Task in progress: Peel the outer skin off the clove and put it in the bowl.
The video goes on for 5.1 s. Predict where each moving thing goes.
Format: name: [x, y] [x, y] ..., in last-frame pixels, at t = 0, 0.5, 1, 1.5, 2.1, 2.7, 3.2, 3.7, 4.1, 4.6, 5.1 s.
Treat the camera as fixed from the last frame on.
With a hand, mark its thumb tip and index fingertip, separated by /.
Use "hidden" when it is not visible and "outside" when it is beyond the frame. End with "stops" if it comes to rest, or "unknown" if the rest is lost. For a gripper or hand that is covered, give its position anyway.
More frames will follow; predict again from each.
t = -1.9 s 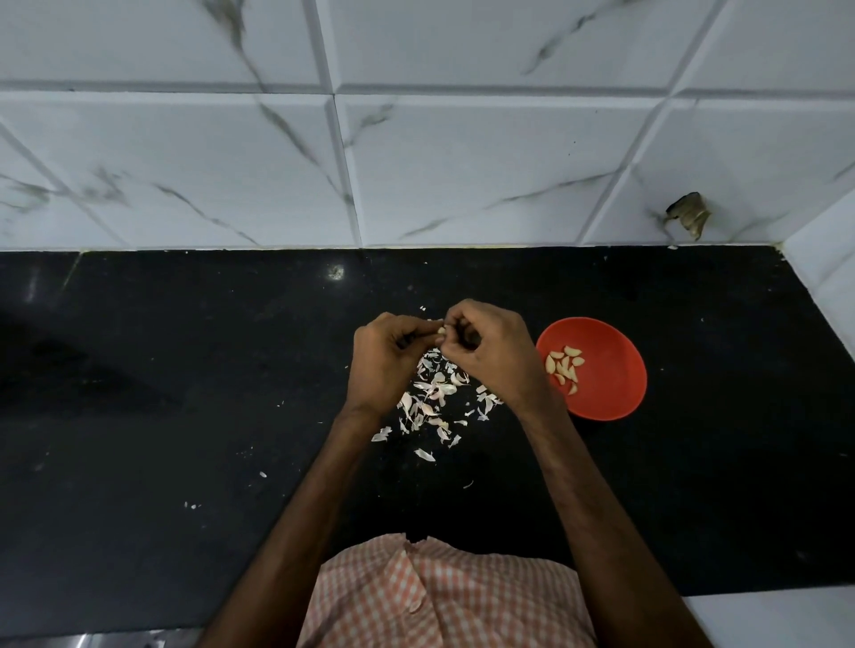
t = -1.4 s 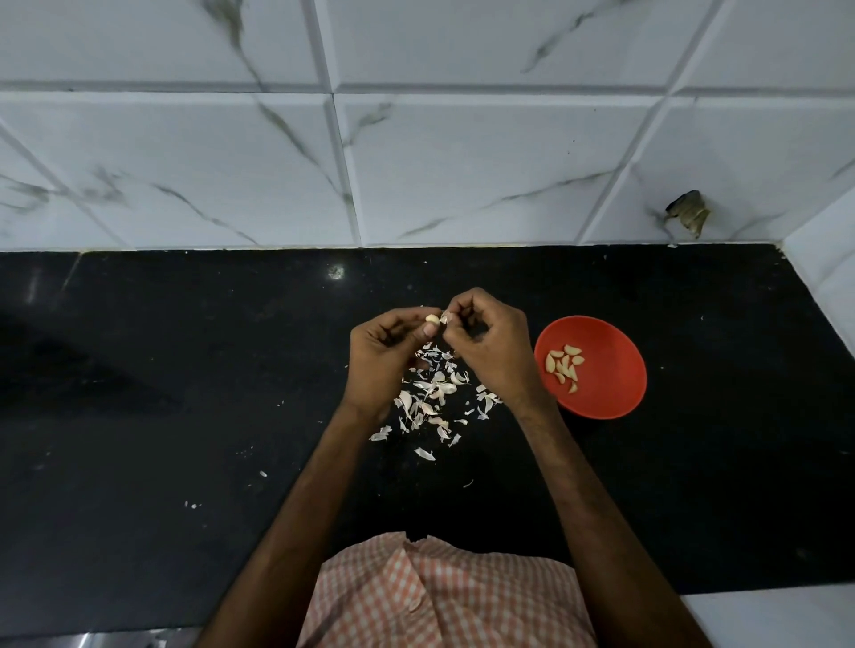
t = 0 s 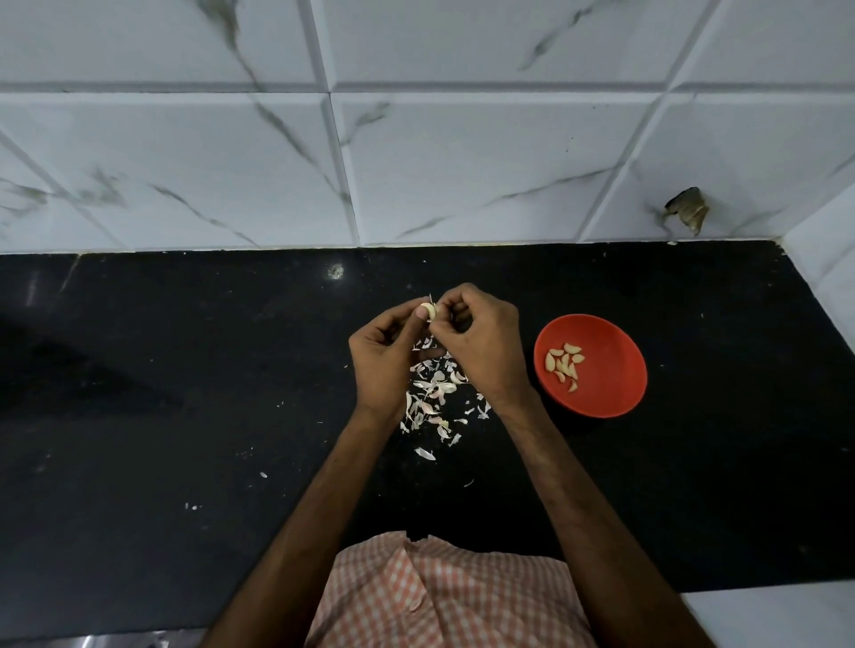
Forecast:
small garlic clove: [427, 310] [423, 311] [422, 313] [410, 324] [480, 355] hidden hidden hidden hidden hidden hidden
slender garlic clove: hidden hidden hidden hidden hidden hidden hidden hidden hidden [424, 379] [427, 361]
left hand: [423, 315]/[428, 303] [426, 322]/[432, 307] [423, 324]/[420, 303] [415, 331]/[409, 324] [473, 357]/[475, 350] [458, 388]/[458, 371] [435, 395]/[439, 396] [420, 408]/[419, 380] [395, 380]/[405, 375] [423, 386]/[426, 380] [422, 365]/[426, 370]
right hand: [435, 313]/[442, 312] [429, 315]/[437, 313] [450, 305]/[447, 304] [442, 339]/[450, 336] [504, 338]/[467, 332] [593, 330]/[574, 323] [481, 386]/[465, 368] [464, 400]/[449, 378] [452, 384]/[450, 380] [428, 379]/[427, 374] [431, 358]/[428, 367]

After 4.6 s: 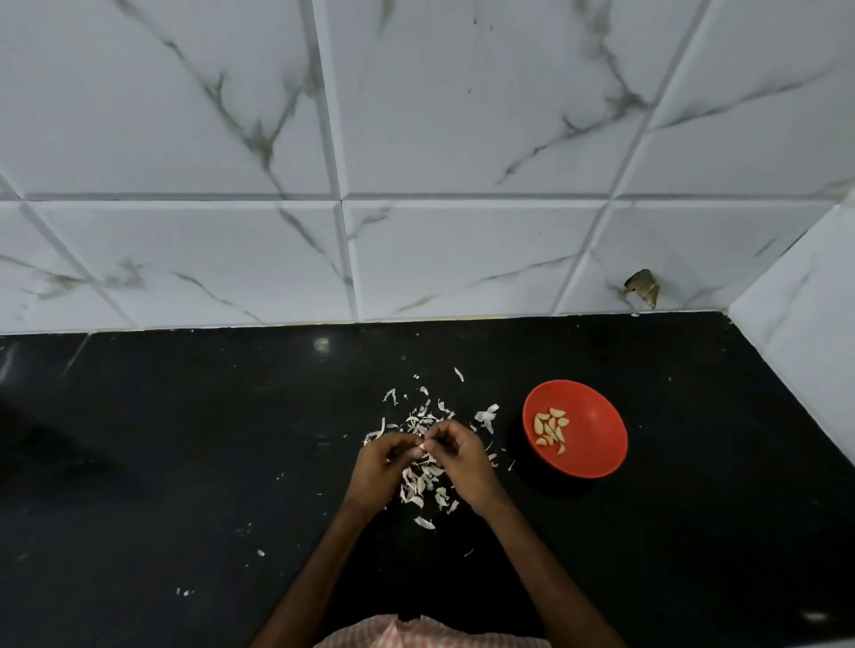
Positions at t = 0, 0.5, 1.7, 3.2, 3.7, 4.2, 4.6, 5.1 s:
slender garlic clove: [422, 445] [426, 426] [422, 278] [410, 248] [425, 249] [429, 266] [426, 276] [424, 255]
left hand: [421, 452]/[424, 446] [421, 430]/[425, 435] [416, 282]/[431, 282] [409, 258]/[408, 241] [421, 257]/[423, 248] [416, 265]/[420, 268] [414, 269]/[417, 280] [422, 261]/[425, 256]
right hand: [426, 444]/[425, 440] [429, 424]/[428, 432] [431, 274]/[434, 275] [451, 263]/[448, 249] [440, 250]/[435, 251] [440, 258]/[437, 260] [440, 271]/[437, 275] [444, 257]/[443, 259]

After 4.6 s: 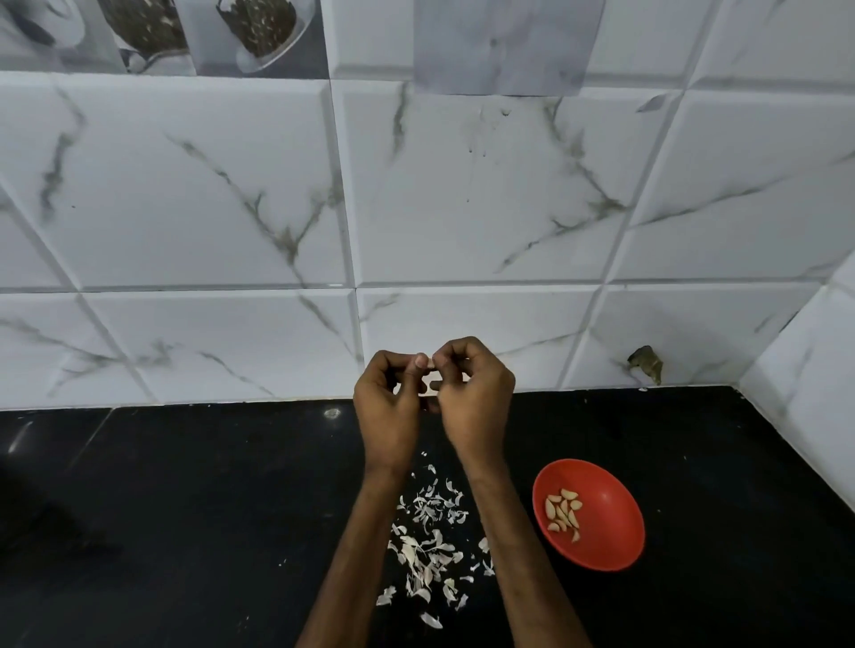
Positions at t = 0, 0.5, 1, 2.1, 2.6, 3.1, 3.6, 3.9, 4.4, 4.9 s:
slender garlic clove: [430, 363] [428, 345] [420, 343] [431, 348] [407, 341] [413, 344] [421, 348] [428, 352] [434, 361] [429, 361]
left hand: [419, 358]/[422, 367] [426, 351]/[429, 346] [414, 350]/[418, 331] [425, 356]/[434, 339] [406, 347]/[409, 333] [407, 351]/[410, 339] [409, 351]/[422, 348] [419, 354]/[422, 338] [427, 366]/[432, 358] [421, 362]/[433, 351]
right hand: [443, 358]/[440, 363] [446, 346]/[445, 349] [435, 345]/[429, 343] [433, 355]/[438, 358] [441, 346]/[432, 351] [422, 346]/[425, 347] [432, 342]/[432, 344] [439, 342]/[434, 344] [446, 346]/[439, 352] [430, 360]/[434, 354]

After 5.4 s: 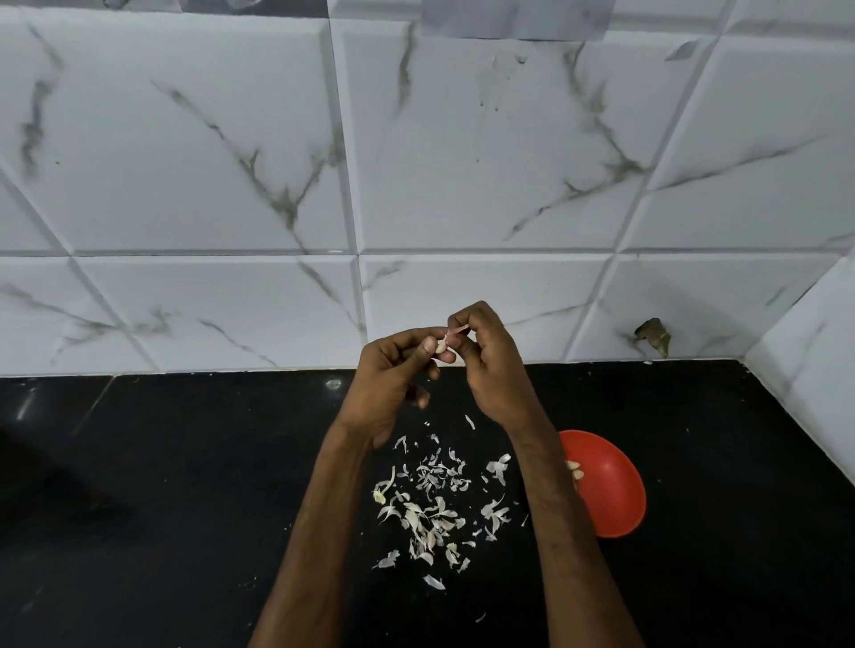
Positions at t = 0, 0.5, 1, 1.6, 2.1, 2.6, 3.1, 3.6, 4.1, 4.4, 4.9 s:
slender garlic clove: [441, 345] [428, 335] [403, 322] [429, 334] [420, 333] [425, 332] [409, 319] [406, 322] [493, 415] [578, 481] hidden
left hand: [435, 343]/[450, 337] [431, 340]/[434, 332] [402, 324]/[404, 318] [427, 332]/[424, 337] [414, 329]/[420, 326] [417, 336]/[422, 330] [406, 324]/[418, 335] [395, 323]/[415, 336] [482, 410]/[487, 397] [473, 451]/[481, 449] [413, 526]/[415, 510]
right hand: [450, 332]/[446, 331] [437, 329]/[434, 334] [442, 334]/[434, 328] [434, 333]/[435, 341] [430, 335]/[430, 338] [437, 333]/[436, 337] [438, 335]/[434, 346] [439, 333]/[431, 329] [513, 396]/[478, 388] [602, 457]/[564, 453] [418, 553]/[418, 516]

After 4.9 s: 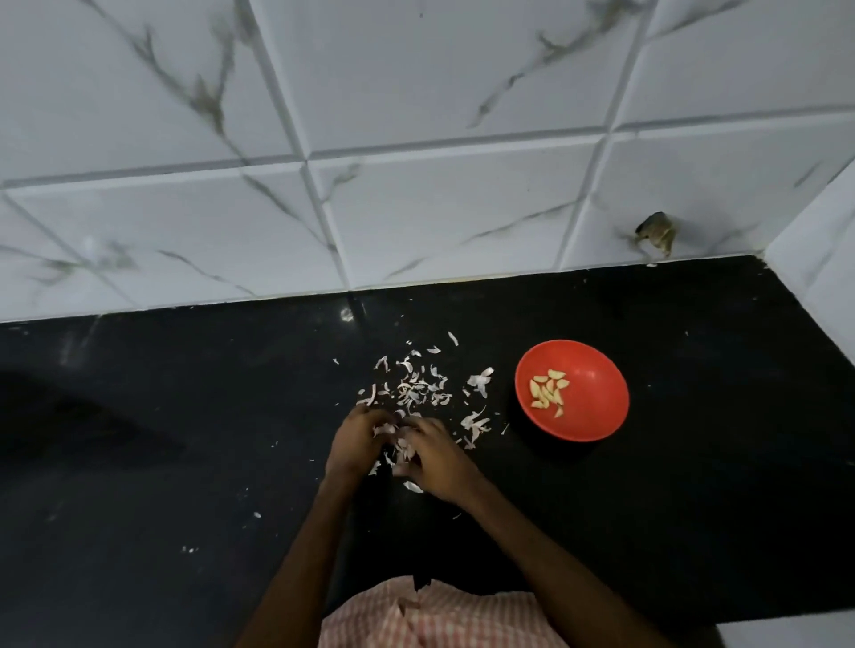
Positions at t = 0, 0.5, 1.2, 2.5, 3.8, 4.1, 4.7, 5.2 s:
plump garlic clove: hidden [381, 416] [385, 397] [375, 401] [377, 401] [377, 403] [374, 395] [373, 388]
left hand: [394, 439]/[396, 425] [386, 421]/[388, 414] [379, 399]/[393, 392] [370, 401]/[371, 400] [372, 399]/[377, 390] [374, 400]/[380, 391] [373, 396]/[382, 388] [369, 388]/[381, 377]
right hand: [396, 463]/[397, 430] [420, 428]/[410, 418] [395, 403]/[393, 401] [384, 401]/[380, 400] [385, 401]/[380, 407] [384, 402]/[383, 418] [367, 393]/[375, 412] [372, 386]/[376, 403]

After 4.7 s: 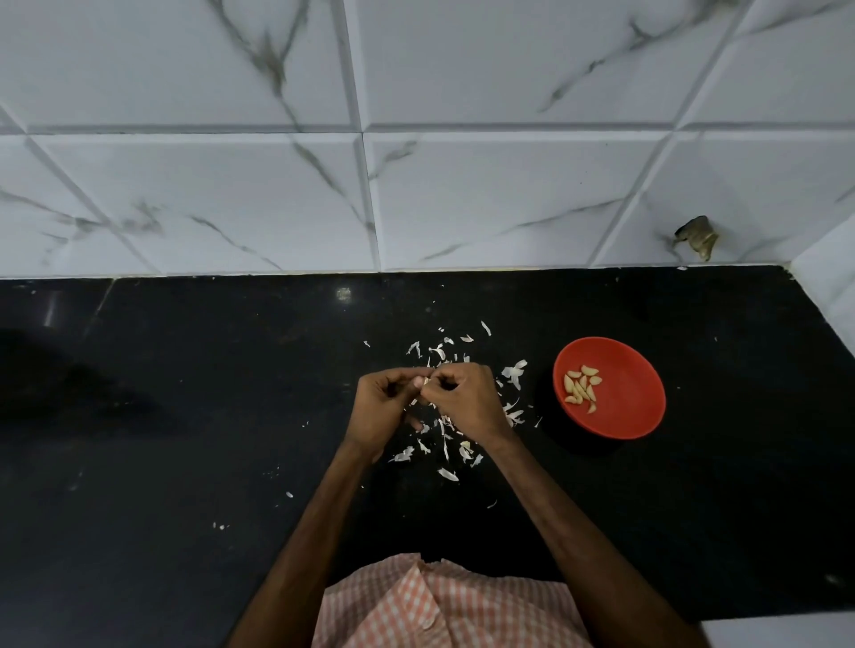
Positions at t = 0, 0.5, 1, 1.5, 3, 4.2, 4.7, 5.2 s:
plump garlic clove: [423, 382] [424, 374] [398, 362] [413, 368] [425, 369] [426, 364] [433, 368] [416, 355]
left hand: [422, 383]/[430, 375] [421, 374]/[432, 364] [388, 359]/[405, 358] [403, 365]/[415, 362] [420, 373]/[427, 361] [426, 373]/[421, 365] [429, 378]/[435, 384] [410, 358]/[414, 376]
right hand: [418, 380]/[428, 399] [425, 373]/[427, 390] [451, 364]/[444, 383] [454, 366]/[441, 363] [433, 366]/[428, 368] [429, 357]/[431, 361] [426, 371]/[425, 367] [439, 359]/[440, 353]

